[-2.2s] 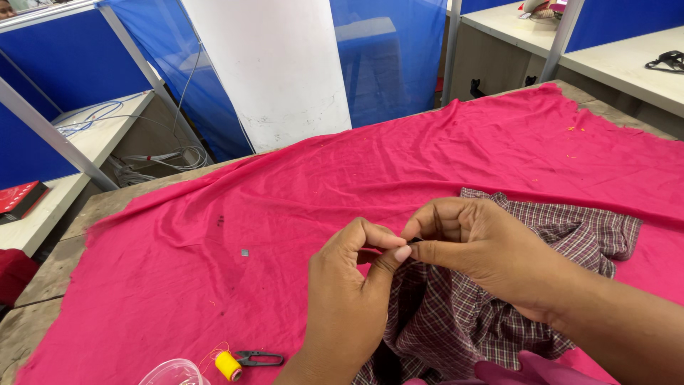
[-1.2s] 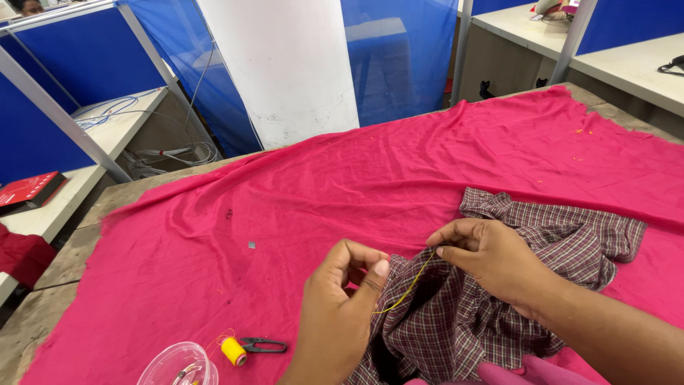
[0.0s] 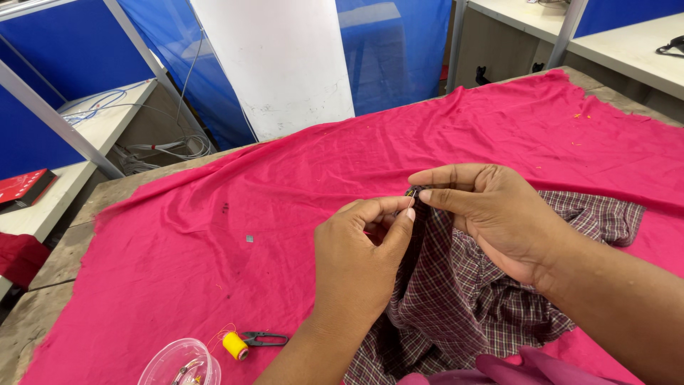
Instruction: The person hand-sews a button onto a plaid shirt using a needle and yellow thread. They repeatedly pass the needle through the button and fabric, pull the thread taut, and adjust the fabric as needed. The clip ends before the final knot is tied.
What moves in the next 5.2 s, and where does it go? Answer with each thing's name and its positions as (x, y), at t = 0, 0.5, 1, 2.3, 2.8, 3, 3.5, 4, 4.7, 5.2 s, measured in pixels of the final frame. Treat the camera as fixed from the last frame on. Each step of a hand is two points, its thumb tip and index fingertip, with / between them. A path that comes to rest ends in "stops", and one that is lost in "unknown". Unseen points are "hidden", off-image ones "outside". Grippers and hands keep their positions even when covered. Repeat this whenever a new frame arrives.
maroon plaid shirt: (476, 289) (478, 285) (487, 286) (490, 301) (467, 310) (449, 322) (430, 336) (482, 318) (517, 318) (482, 308)
needle with yellow thread: (413, 202) (409, 214) (407, 238) (409, 262) (389, 284) (371, 291) (358, 298) (395, 283) (446, 262) (406, 257)
small dark button: (416, 194) (407, 206) (399, 228) hidden hidden hidden hidden hidden hidden hidden
left hand: (409, 213)/(408, 202) (406, 225)/(406, 215) (404, 245)/(411, 242) (410, 262)/(388, 247) (394, 290)/(385, 294) (376, 300)/(372, 302) (355, 305)/(354, 315) (407, 297)/(394, 296) (425, 285)/(407, 286) (367, 260)/(384, 275)
right hand: (430, 193)/(417, 185) (415, 207)/(407, 200) (406, 233)/(397, 209) (416, 265)/(404, 252) (399, 279)/(394, 276) (379, 293)/(370, 284) (365, 304)/(360, 290) (418, 292)/(407, 281) (456, 269)/(424, 244) (431, 265)/(404, 261)

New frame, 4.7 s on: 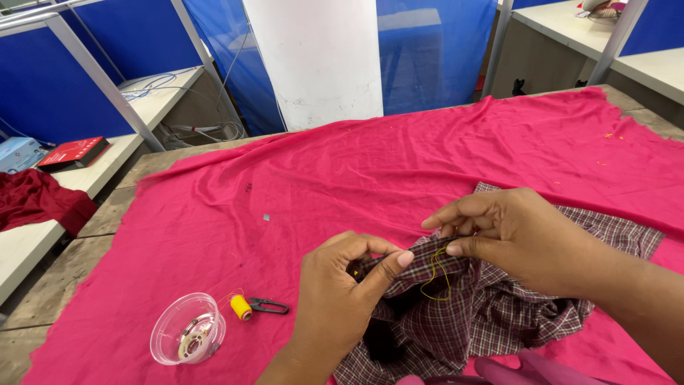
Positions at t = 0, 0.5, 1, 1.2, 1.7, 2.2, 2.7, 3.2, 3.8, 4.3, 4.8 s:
maroon plaid shirt: (492, 297) (463, 288) (442, 284) (443, 282) (464, 285) (487, 296) (501, 301) (500, 288) (487, 289) (486, 288) (478, 276)
needle with yellow thread: (437, 244) (400, 236) (367, 235) (365, 233) (310, 230) (316, 246) (337, 230) (421, 269) (415, 278) (415, 278) hidden
left hand: (410, 256)/(396, 257) (364, 232)/(379, 249) (376, 242)/(380, 248) (369, 238)/(376, 247) (310, 230)/(312, 232) (316, 246)/(317, 247) (336, 227)/(334, 228) (427, 261)/(425, 259) (419, 287)/(425, 279) (417, 285)/(420, 272) (408, 263)/(412, 244)
right hand: (445, 251)/(419, 226) (423, 244)/(399, 239) (394, 256)/(369, 253) (390, 261)/(367, 259) (422, 270)/(398, 269) (454, 288)/(426, 289) (456, 300)/(433, 303) (442, 267)/(421, 267) (431, 273)/(415, 273) (432, 265)/(420, 259) (426, 224)/(416, 223)

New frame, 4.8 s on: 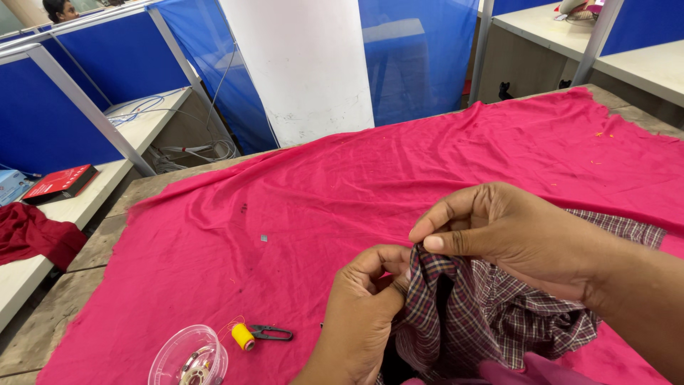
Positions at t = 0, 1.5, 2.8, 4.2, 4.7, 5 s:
left hand: (412, 283)/(415, 263) (422, 217)/(423, 207) (425, 224)/(428, 211) (427, 222)/(429, 221) (425, 225)/(428, 217) (424, 228)/(429, 216)
right hand: (429, 243)/(418, 241) (447, 189)/(436, 192) (446, 192)/(434, 196) (443, 202)/(431, 203) stops

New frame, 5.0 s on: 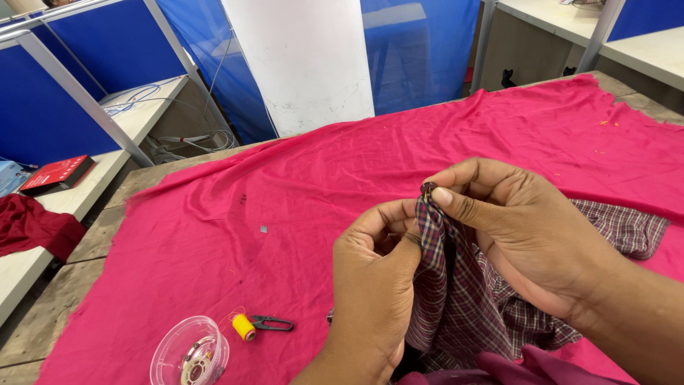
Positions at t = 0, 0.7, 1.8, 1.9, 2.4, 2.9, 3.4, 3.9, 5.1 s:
maroon plaid shirt: (483, 287) (485, 290) (486, 288) (485, 287) (487, 285) (490, 282) (494, 289) (502, 300) (501, 306)
needle with yellow thread: (426, 197) (431, 209) hidden hidden hidden hidden hidden hidden (444, 296)
small dark button: (429, 189) (433, 207) (429, 256) (427, 255) (428, 248) (430, 242) (430, 259) (436, 269) (427, 277)
left hand: (425, 222)/(431, 208) (428, 232)/(433, 223) (418, 265)/(417, 253) (416, 264)/(416, 251) (410, 258)/(410, 241) (410, 250)/(422, 237) (423, 264)/(431, 266) (433, 280)/(438, 270) (414, 276)/(416, 277)
right hand: (446, 192)/(434, 191) (449, 212)/(443, 204) (435, 257)/(429, 257) (437, 257)/(431, 255) (437, 253)/(430, 239) (438, 244)/(430, 236) (437, 260)/(431, 257) (444, 267)/(436, 260) (429, 278)/(422, 277)

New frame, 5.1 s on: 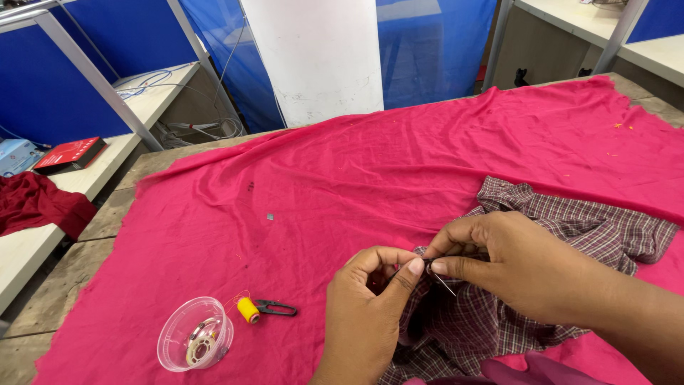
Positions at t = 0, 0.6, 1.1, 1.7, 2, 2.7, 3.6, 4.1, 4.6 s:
maroon plaid shirt: (500, 296) (476, 304) (475, 311) (471, 314) (472, 312) (479, 313) (461, 297) (466, 298) (468, 294)
needle with yellow thread: (445, 284) hidden hidden (392, 294) (387, 292) (384, 290) (351, 246) (405, 205) (409, 210)
small dark button: (430, 266) hidden hidden hidden hidden hidden (430, 206) (415, 193) (415, 201)
left hand: (417, 265)/(418, 266) (394, 280)/(389, 274) (404, 299)/(392, 281) (395, 294)/(384, 295) (387, 289)/(373, 294) (368, 281)/(358, 284) (344, 240)/(349, 239) (400, 211)/(402, 198) (404, 221)/(404, 210)
right hand: (431, 267)/(424, 266) (426, 275)/(421, 283) (412, 274)/(414, 290) (395, 294)/(402, 308) (392, 289)/(401, 307) (401, 286)/(407, 294) (437, 205)/(432, 208) (429, 189)/(418, 193) (428, 197)/(419, 198)

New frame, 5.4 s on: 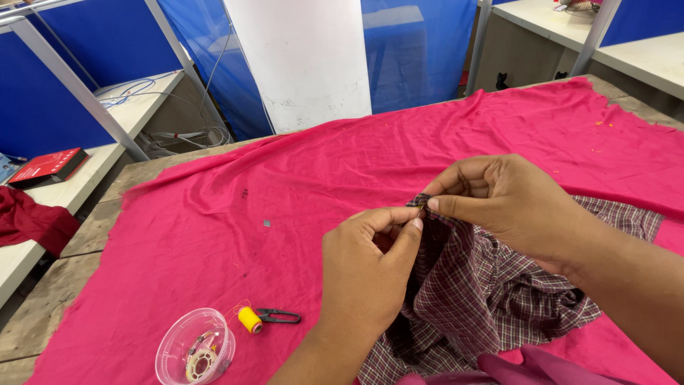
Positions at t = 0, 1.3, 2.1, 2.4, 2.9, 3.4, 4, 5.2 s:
maroon plaid shirt: (483, 283) (495, 284) (492, 275) (491, 272) (492, 273) stops
needle with yellow thread: (420, 215) (421, 239) (422, 234) (411, 212) (417, 229) hidden hidden (424, 226)
small dark button: (423, 204) (417, 233) (414, 223) (418, 226) (425, 231) (432, 236) (429, 235) hidden
left hand: (415, 222)/(418, 216) (425, 242)/(431, 243) (425, 240)/(423, 238) (415, 229)/(396, 216) (422, 234)/(416, 245) (419, 231)/(418, 240) (418, 230)/(416, 236) (424, 246)/(407, 256)
right hand: (431, 201)/(425, 202) (435, 243)/(427, 231) (425, 224)/(417, 218) (420, 230)/(415, 228) (426, 232)/(417, 232) (434, 217)/(418, 232) (428, 234)/(418, 233) (438, 241)/(436, 239)

